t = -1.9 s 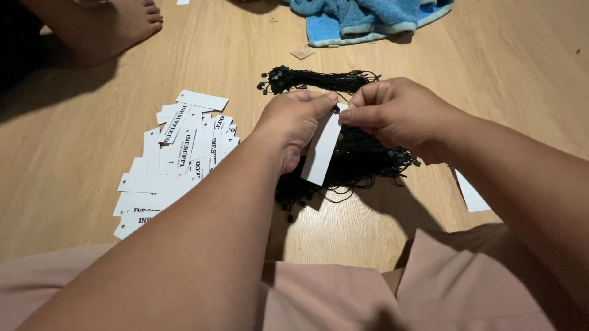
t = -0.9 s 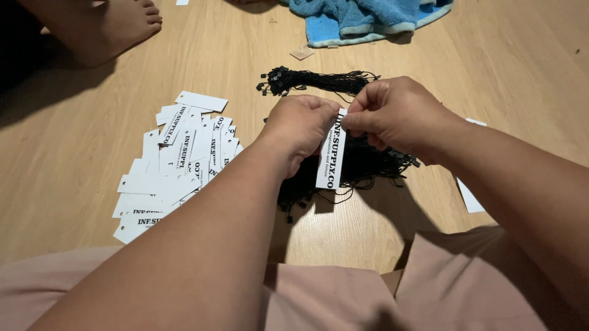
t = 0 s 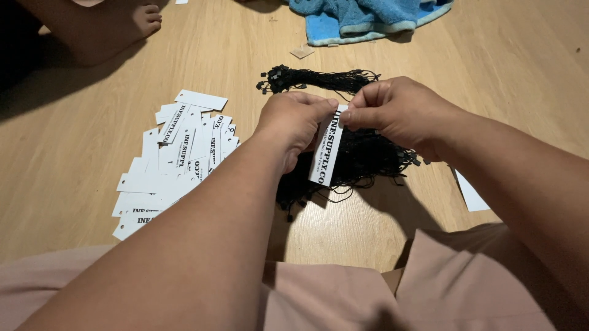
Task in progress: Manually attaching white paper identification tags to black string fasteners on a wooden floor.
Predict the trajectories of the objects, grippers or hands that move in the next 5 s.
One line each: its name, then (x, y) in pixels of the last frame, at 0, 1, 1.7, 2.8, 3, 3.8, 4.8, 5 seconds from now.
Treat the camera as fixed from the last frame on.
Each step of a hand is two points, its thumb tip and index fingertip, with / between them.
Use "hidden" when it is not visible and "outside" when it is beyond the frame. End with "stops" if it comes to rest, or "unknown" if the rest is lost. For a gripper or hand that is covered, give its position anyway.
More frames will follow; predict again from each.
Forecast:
white paper tag: (328, 147) (321, 141) (324, 138) (320, 163) (325, 153) (329, 137) (394, 135) (435, 143)
black string fastener: (339, 113) (339, 107) (341, 110) hidden hidden (342, 100) (392, 103) (438, 115)
left hand: (332, 104)/(326, 107) (335, 96)/(333, 99) (332, 102)/(330, 113) (350, 94)/(351, 120) (340, 92)/(356, 121) (337, 95)/(330, 105) (309, 125)/(308, 128) (256, 145)/(257, 145)
right hand: (342, 124)/(348, 125) (342, 114)/(349, 117) (346, 116)/(352, 122) (341, 112)/(349, 119) (342, 117)/(347, 122) (347, 110)/(353, 115) (394, 106)/(399, 114) (454, 125)/(450, 134)

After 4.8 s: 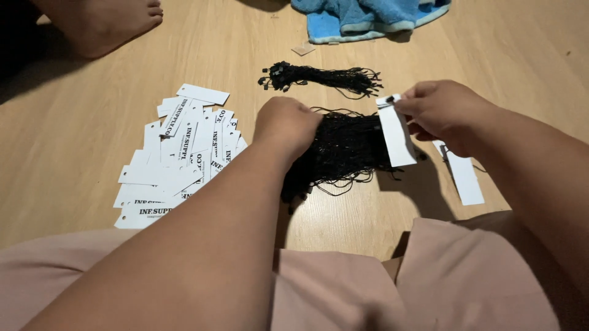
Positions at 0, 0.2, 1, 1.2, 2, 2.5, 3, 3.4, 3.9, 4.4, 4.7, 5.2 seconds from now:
white paper tag: (396, 131) (435, 142) (465, 169) (465, 169) (465, 169) (465, 169) (465, 169) (465, 169) (465, 169) (465, 169) (465, 169) hidden
black string fastener: (394, 100) (438, 114) (448, 125) (451, 128) hidden hidden hidden hidden hidden hidden hidden hidden
white paper tag: hidden hidden hidden hidden (301, 113) (360, 155) (338, 143) (327, 159) (317, 170) (309, 146) (322, 159) (319, 164)
black string fastener: hidden hidden hidden hidden (358, 141) (356, 126) (376, 129) (411, 124) (386, 90) (374, 91) (344, 112) (347, 113)
left hand: (312, 121)/(311, 124) (259, 140)/(261, 140) (247, 169)/(215, 145) (233, 162)/(226, 157) (288, 121)/(293, 109) (365, 146)/(354, 137) (325, 130)/(325, 141) (321, 150)/(308, 157) (309, 157)/(309, 171) (314, 104)/(324, 121) (334, 119)/(331, 121) (340, 118)/(342, 123)
right hand: (395, 104)/(400, 112) (453, 125)/(449, 133) (421, 124)/(424, 108) (368, 165)/(359, 152) (371, 148)/(363, 153) (369, 138)/(360, 138) (396, 136)/(393, 135) (419, 119)/(415, 126) (400, 92)/(382, 70) (385, 83)/(373, 83) (352, 121)/(352, 119) (349, 129)/(352, 134)

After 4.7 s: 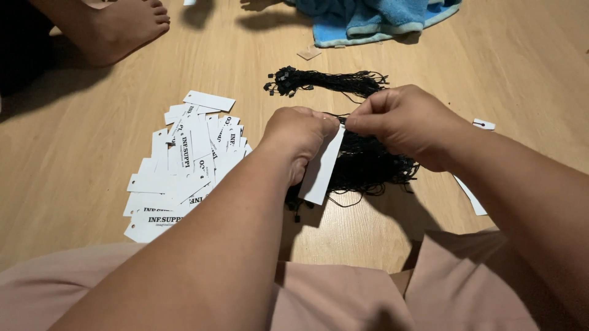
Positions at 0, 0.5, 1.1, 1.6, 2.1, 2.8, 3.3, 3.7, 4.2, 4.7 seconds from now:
white paper tag: (322, 165) (320, 170) (336, 164) (345, 158) (349, 155) (316, 148) (318, 137) (321, 142) (327, 148) (323, 151)
black string fastener: (343, 118) (346, 118) (338, 118) (339, 112) (359, 98) (328, 123) (331, 108) (335, 117) (340, 115) (335, 118)
left hand: (334, 125)/(331, 126) (340, 124)/(342, 128) (332, 128)/(335, 133) (329, 118)/(333, 127) (350, 101)/(359, 119) (307, 127)/(312, 125) (310, 115)/(317, 120) (331, 85)/(341, 118) (327, 104)/(333, 117) (328, 103)/(337, 124)
right hand: (352, 127)/(352, 125) (349, 135)/(353, 140) (348, 137)/(353, 140) (338, 120)/(338, 126) (344, 108)/(352, 115) (341, 135)/(332, 134) (346, 114)/(338, 110) (342, 124)/(331, 118) (344, 118)/(342, 118) (340, 122)/(343, 122)

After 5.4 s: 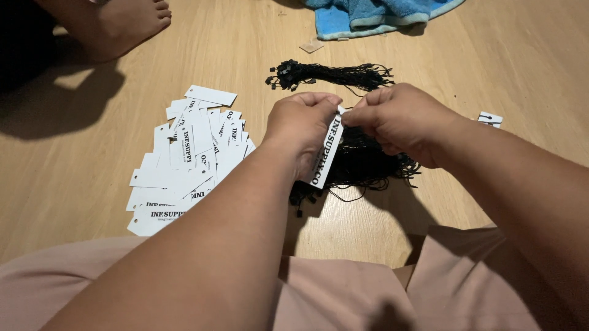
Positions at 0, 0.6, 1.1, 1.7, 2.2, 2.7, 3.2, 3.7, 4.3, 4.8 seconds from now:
white paper tag: (329, 148) (337, 153) (336, 141) (328, 152) (332, 144) (339, 142) (329, 154) (335, 143) (443, 134) (464, 130)
black string fastener: (341, 113) (341, 110) (341, 107) (345, 115) (342, 114) (339, 108) (341, 109) (343, 110) (441, 106) (451, 117)
left hand: (333, 101)/(334, 101) (348, 98)/(355, 117) (332, 106)/(334, 101) (337, 98)/(342, 114) (328, 101)/(329, 109) (325, 103)/(329, 103) (342, 107)/(350, 116) (342, 114)/(338, 114) (339, 121)/(341, 127) (332, 132)/(335, 131)
right hand: (344, 121)/(354, 126) (339, 120)/(350, 122) (349, 117)/(354, 118) (344, 119)/(351, 121) (347, 116)/(354, 120) (346, 120)/(353, 123) (339, 127)/(346, 131) (350, 124)/(356, 127) (456, 109)/(450, 120) (467, 140)/(466, 146)

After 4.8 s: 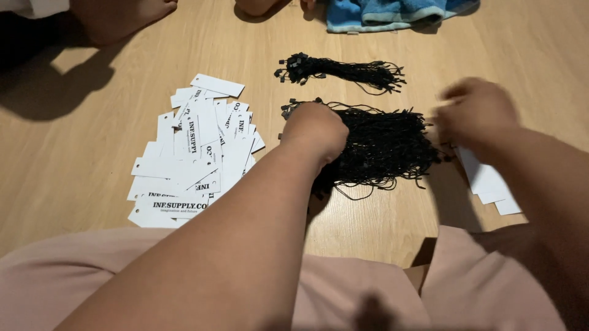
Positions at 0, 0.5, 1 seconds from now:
black string fastener: (463, 117) (472, 128) (472, 128)
black string fastener: hidden (358, 137) (356, 116)
left hand: (341, 127)/(344, 126) (349, 132)/(353, 136) (358, 128)/(350, 125)
right hand: (471, 141)/(469, 147) (405, 128)/(404, 132) (359, 127)/(358, 128)

